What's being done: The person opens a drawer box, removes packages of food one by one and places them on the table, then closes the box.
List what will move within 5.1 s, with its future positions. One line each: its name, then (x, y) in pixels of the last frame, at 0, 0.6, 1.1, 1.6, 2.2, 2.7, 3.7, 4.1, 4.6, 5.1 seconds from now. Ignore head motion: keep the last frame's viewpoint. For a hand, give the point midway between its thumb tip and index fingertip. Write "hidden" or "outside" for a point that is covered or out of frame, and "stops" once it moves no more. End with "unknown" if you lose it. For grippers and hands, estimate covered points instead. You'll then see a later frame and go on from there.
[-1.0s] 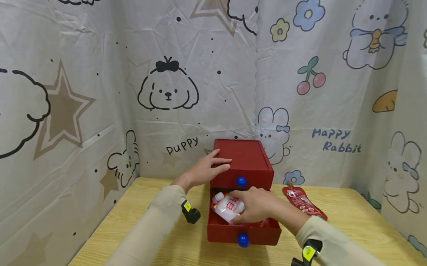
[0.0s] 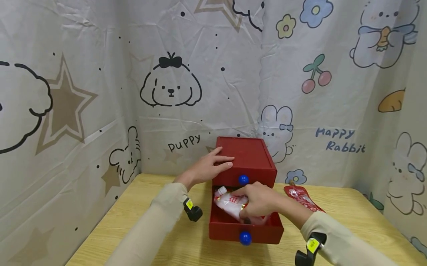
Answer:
white and red sugar pouch: (235, 205) (240, 204) (245, 204) (269, 206) (324, 186) (340, 179) (342, 179) (338, 192) (335, 196) (334, 198)
right hand: (233, 204) (236, 200) (240, 198) (262, 198) (310, 177) (329, 171) (336, 179) (334, 192) (334, 198) (326, 200)

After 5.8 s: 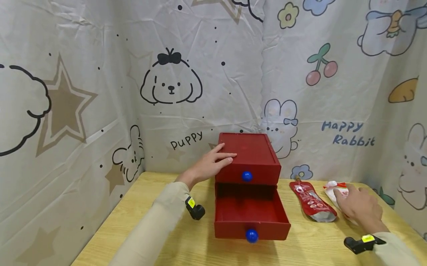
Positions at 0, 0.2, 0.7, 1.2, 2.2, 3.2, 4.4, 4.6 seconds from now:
white and red sugar pouch: (339, 194) (352, 204) stops
red drawer with blue knob: (250, 216) (250, 216) (250, 216) (250, 216) (250, 217) (248, 215) (247, 205) (247, 202)
right hand: (336, 187) (331, 175) (308, 162) (285, 182) (250, 238) (244, 232) (242, 215) (243, 211)

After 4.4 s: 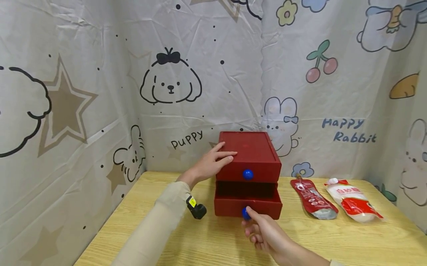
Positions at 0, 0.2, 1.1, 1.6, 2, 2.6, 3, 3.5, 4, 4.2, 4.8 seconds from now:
red drawer with blue knob: (248, 203) (248, 201) (246, 194) stops
red drawer with blue knob: hidden hidden (241, 207) (241, 207) (241, 207) (241, 207) (245, 205) (245, 209) (245, 212) (246, 214) (247, 220)
right hand: (243, 213) (243, 210) (243, 197) (242, 194) (243, 194) (243, 206) (240, 207) (239, 213) (240, 218) (240, 221) (241, 232)

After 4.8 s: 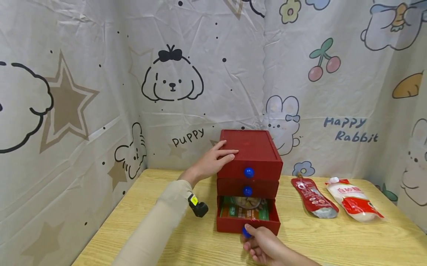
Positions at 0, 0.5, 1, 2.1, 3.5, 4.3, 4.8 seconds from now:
red drawer with blue knob: (248, 218) (249, 225) hidden (246, 230) stops
green food packet: (246, 208) (246, 208) (246, 208) (236, 218) (237, 216) (257, 214) (310, 219)
right hand: (241, 230) (243, 243) unknown

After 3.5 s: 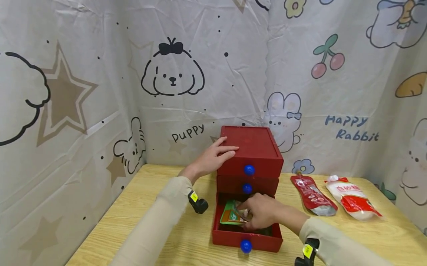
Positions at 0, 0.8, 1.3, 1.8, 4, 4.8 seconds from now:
red drawer with blue knob: (247, 230) (247, 230) (247, 230) (247, 230) hidden (248, 218)
green food packet: (238, 214) (258, 212) (313, 218) (348, 228) (342, 245) (342, 245)
right hand: (238, 217) (252, 213) (298, 214) (328, 214) unknown

